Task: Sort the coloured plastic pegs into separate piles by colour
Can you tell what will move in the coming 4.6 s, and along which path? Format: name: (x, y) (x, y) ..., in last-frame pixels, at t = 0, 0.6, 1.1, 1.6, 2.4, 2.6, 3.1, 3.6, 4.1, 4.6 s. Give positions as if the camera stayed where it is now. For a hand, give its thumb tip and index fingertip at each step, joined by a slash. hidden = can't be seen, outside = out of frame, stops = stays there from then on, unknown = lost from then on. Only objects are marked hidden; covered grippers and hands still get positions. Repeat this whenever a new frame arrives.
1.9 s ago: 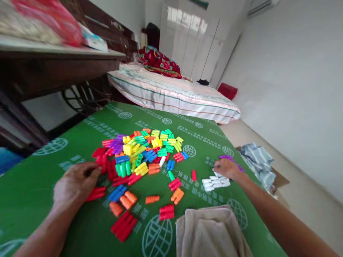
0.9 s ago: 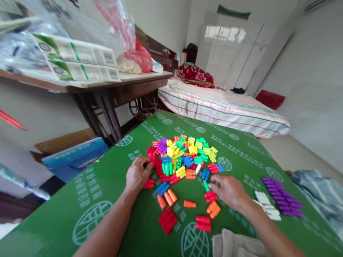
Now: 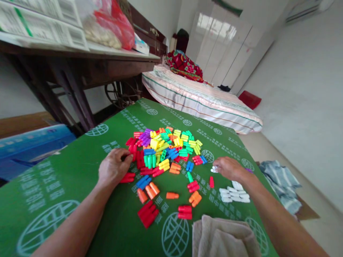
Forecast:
white single peg: (214, 170) (236, 183) (237, 185) hidden hidden hidden hidden hidden hidden hidden
yellow triple peg: (164, 165) (164, 165) (164, 165) (164, 165) (157, 168) (164, 188) (166, 192) (170, 189) stops
orange double peg: (175, 168) (175, 168) (175, 168) (175, 168) (178, 173) (178, 175) (180, 178) (182, 177) stops
bunch of white pegs: (234, 193) (234, 193) (234, 193) (234, 193) (234, 193) (234, 193) (234, 193) (234, 193) (234, 193) (243, 191)
right hand: (218, 170)/(217, 173) (242, 183)/(241, 188) (243, 180)/(239, 186) (177, 172)/(173, 165) (157, 173)/(160, 171) (159, 181)/(161, 176) (169, 202)/(167, 190) (181, 218)/(177, 203) (181, 218)/(176, 209) (226, 201)/(218, 186)

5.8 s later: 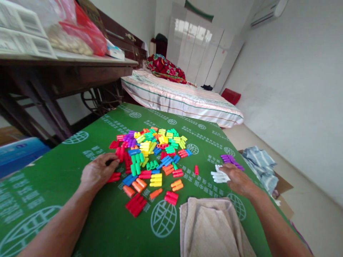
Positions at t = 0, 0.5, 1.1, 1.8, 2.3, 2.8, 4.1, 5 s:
red single peg: (196, 170) (196, 170) hidden hidden (187, 176) (181, 182) (174, 189) (174, 189)
right hand: (232, 181)/(219, 173) (181, 185)/(178, 192) (184, 166)/(181, 166) (194, 162)/(193, 161) (188, 161)/(187, 163) (182, 167)/(178, 169) (189, 162)/(186, 165) (183, 165)/(182, 167)

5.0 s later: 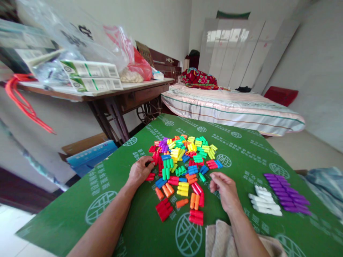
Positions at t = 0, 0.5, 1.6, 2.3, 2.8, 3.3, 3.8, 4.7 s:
left hand: (153, 163)/(154, 162) (153, 163)/(154, 164) (152, 159)/(153, 159) (149, 150)/(148, 150) (152, 146)/(151, 143) (155, 144)/(153, 142) stops
right hand: (211, 175)/(211, 177) (209, 175)/(208, 177) (208, 173)/(206, 176) (207, 173)/(205, 176) (206, 174)/(204, 177) (205, 173)/(203, 178) (204, 173)/(202, 177) (207, 150)/(204, 148)

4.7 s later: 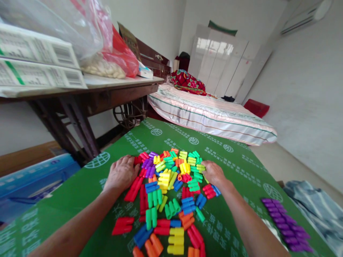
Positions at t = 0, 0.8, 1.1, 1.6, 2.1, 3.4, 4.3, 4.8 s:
lime green triple peg: (206, 176) (220, 178) (219, 178) (246, 193) hidden hidden (256, 199) (257, 201)
right hand: (204, 172)/(201, 168) (221, 181)/(219, 177) (223, 181)/(221, 179) (252, 195)/(246, 192) unknown

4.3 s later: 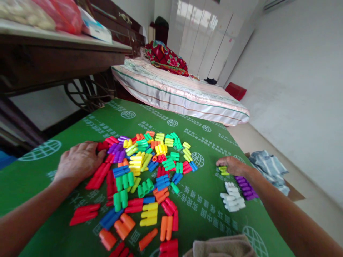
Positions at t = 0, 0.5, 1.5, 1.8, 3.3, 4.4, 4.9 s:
lime green peg block: (187, 154) (187, 154) (198, 149) (212, 163) (218, 164) stops
lime green double peg: (186, 146) (186, 146) (186, 146) (186, 146) (186, 146) (191, 149) (192, 153)
right hand: (229, 170)/(216, 166) (200, 159)/(194, 155) (198, 156)/(196, 148) (212, 168)/(209, 160) (216, 158)/(219, 161) (196, 152)/(191, 149) (193, 158)/(189, 152)

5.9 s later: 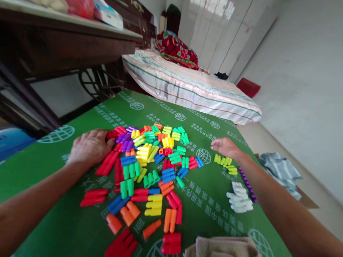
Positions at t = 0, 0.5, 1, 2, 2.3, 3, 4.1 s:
lime green triple peg: (176, 136) (176, 136) (174, 137) (220, 159) (228, 172) stops
right hand: (212, 148)/(211, 149) (187, 144)/(184, 142) (177, 140)/(172, 135) (220, 165)/(215, 155) (230, 178)/(223, 168) (237, 178)/(229, 170) (230, 179)/(222, 170)

